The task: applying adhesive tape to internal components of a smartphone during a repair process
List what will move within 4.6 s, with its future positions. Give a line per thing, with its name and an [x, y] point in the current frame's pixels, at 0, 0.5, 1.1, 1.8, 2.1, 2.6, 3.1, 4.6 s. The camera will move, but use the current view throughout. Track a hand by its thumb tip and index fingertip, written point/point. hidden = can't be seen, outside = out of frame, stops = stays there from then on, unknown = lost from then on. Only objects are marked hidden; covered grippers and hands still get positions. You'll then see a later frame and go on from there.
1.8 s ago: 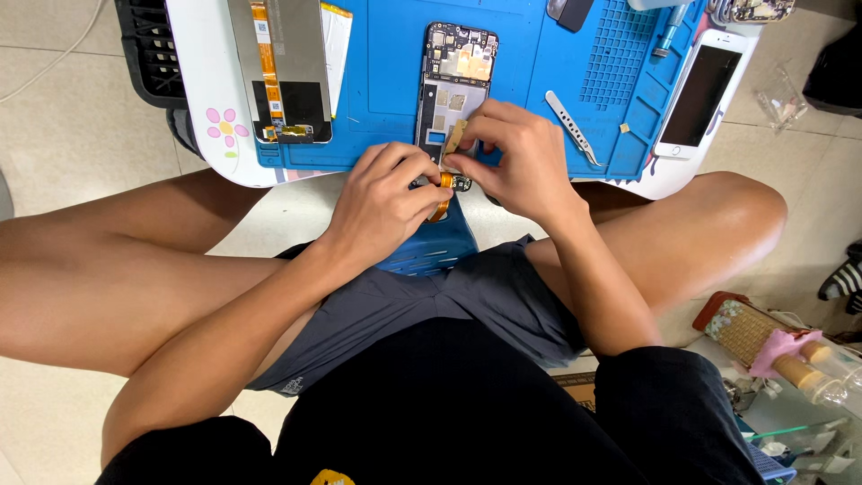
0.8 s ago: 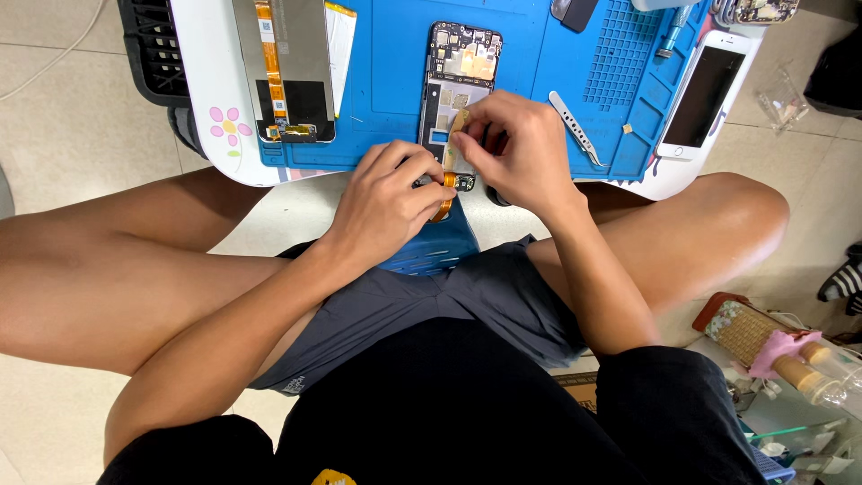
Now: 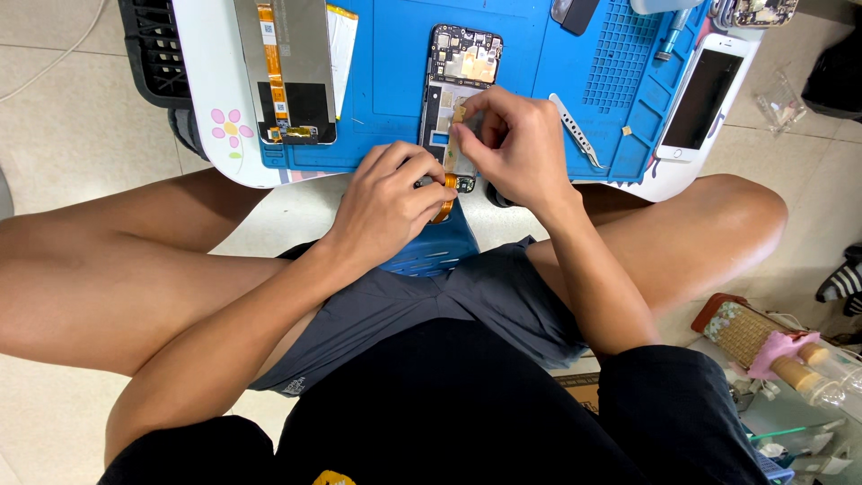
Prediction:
right hand: [457, 128]/[468, 124] [458, 117]/[468, 117] [457, 101]/[477, 103] [452, 110]/[479, 106] [464, 91]/[482, 104] [462, 108]/[458, 107] [464, 107]/[457, 105] [463, 112]/[474, 111]

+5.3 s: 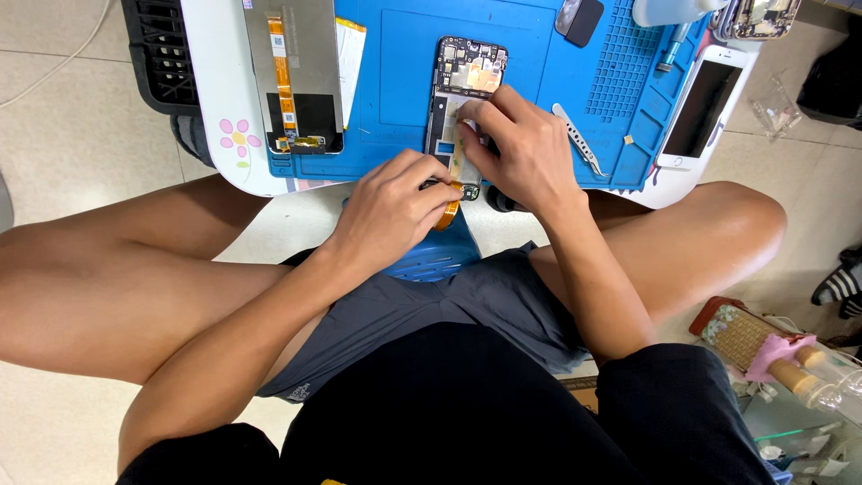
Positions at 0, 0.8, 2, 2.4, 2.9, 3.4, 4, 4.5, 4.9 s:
tan adhesive tape backing strip: [459, 148] [456, 145] [462, 141] [459, 141] [459, 142] [463, 130] stops
right hand: [464, 118]/[466, 114] [464, 119]/[467, 113] [485, 123]/[473, 123] [484, 116]/[471, 115] stops

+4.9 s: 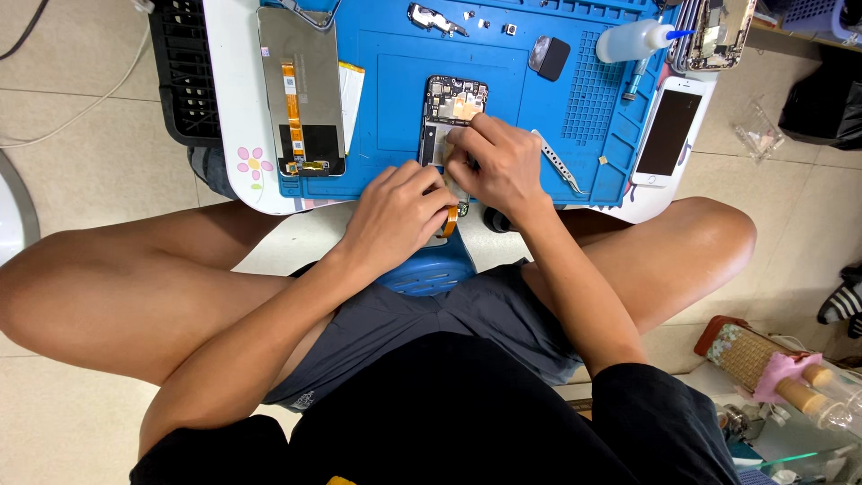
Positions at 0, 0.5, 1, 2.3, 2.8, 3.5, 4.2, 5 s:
tan adhesive tape backing strip: [447, 156] [449, 156] [451, 159] [450, 162] [452, 160] [452, 163] [452, 155] [560, 111]
right hand: [463, 141]/[455, 143] [460, 144]/[463, 150] [469, 139]/[460, 144] [464, 137]/[461, 142] [467, 136]/[466, 136] [464, 136]/[471, 146] [477, 129]/[476, 142] [587, 112]/[593, 116]

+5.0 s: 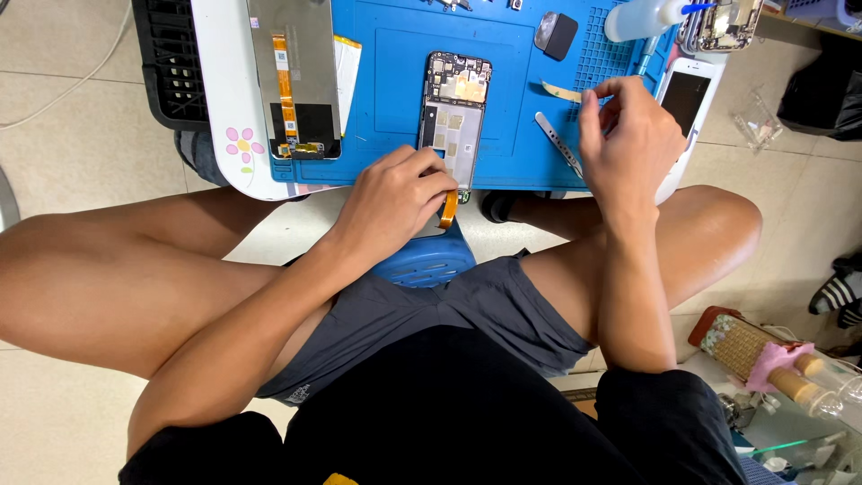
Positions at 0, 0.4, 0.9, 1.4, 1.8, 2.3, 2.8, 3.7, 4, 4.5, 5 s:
orange flex ribbon cable: [450, 209] [437, 209] [451, 180] [456, 171] [453, 170] [454, 166] [456, 164] [449, 158] [449, 156] stops
left hand: [441, 190]/[450, 192] [435, 188]/[441, 191] [441, 166]/[442, 169] [441, 156]/[444, 159] [439, 153]/[440, 156] [446, 151]/[445, 147] [448, 149]/[443, 147] [453, 139]/[450, 140] [453, 137]/[449, 136] [451, 146]/[437, 67] [443, 154]/[435, 62]
right hand: [594, 93]/[600, 97] [478, 186]/[475, 178] [464, 181]/[469, 182] [456, 180]/[472, 177] [454, 179]/[471, 176] [443, 170]/[475, 171] [449, 164]/[471, 155] [455, 149]/[481, 131] [456, 144]/[487, 129] [451, 141]/[484, 127] [445, 139]/[491, 131]

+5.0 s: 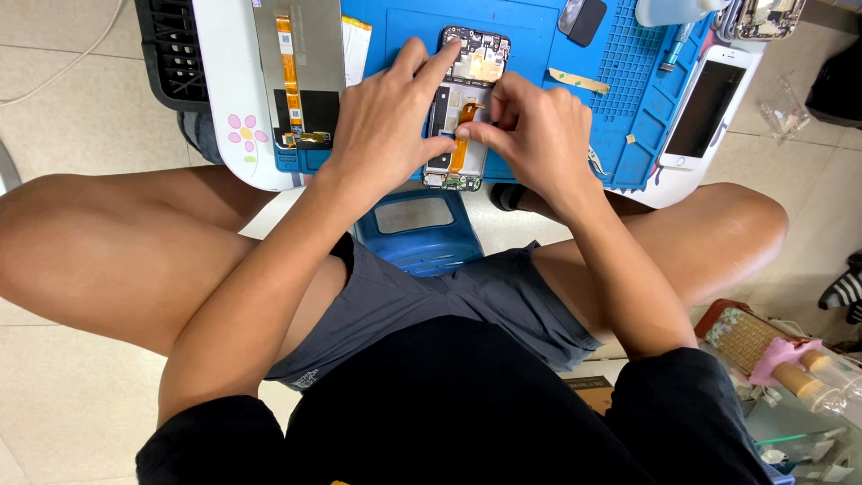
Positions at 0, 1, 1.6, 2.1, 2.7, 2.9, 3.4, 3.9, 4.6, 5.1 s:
right hand: [457, 127]/[506, 120] [456, 105]/[503, 103] [454, 95]/[505, 91] [456, 85]/[507, 91] [478, 106]/[481, 88] [480, 106]/[478, 85] [478, 108]/[479, 79] [478, 107]/[476, 86] [473, 92]/[483, 101] [478, 80]/[482, 81]

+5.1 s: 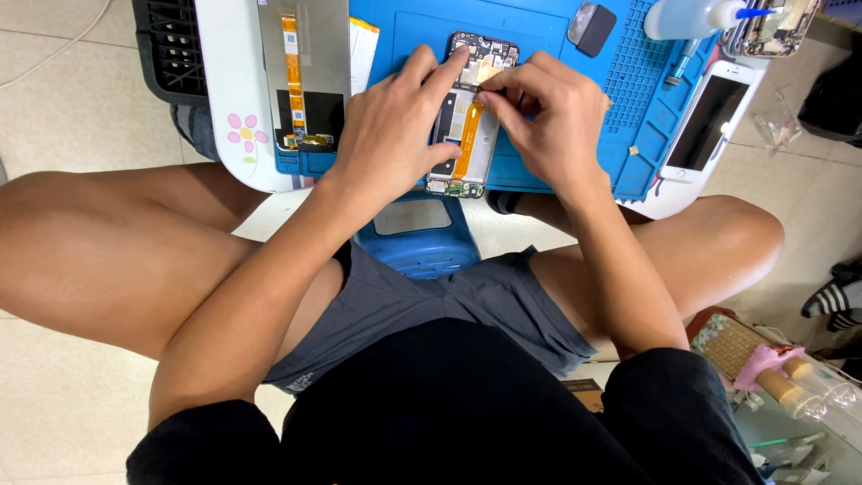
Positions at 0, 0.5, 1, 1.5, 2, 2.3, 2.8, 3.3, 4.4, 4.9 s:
small square camera module: hidden hidden hidden hidden outside outside outside outside [523, 75] [528, 72]
left hand: [459, 151]/[459, 52] [458, 149]/[459, 53] [460, 150]/[458, 52] [460, 150]/[459, 52] [459, 153]/[459, 51] [458, 151]/[466, 63] [464, 153]/[474, 60] [467, 156]/[465, 36] [509, 95]/[521, 48] [527, 77]/[523, 72]
right hand: [486, 87]/[490, 87] [483, 85]/[491, 91] [494, 85]/[487, 85] [494, 87]/[490, 91] [506, 94]/[495, 86] [505, 106]/[505, 84] [570, 34]/[569, 29] outside [524, 76]/[537, 62] [531, 76]/[551, 57]

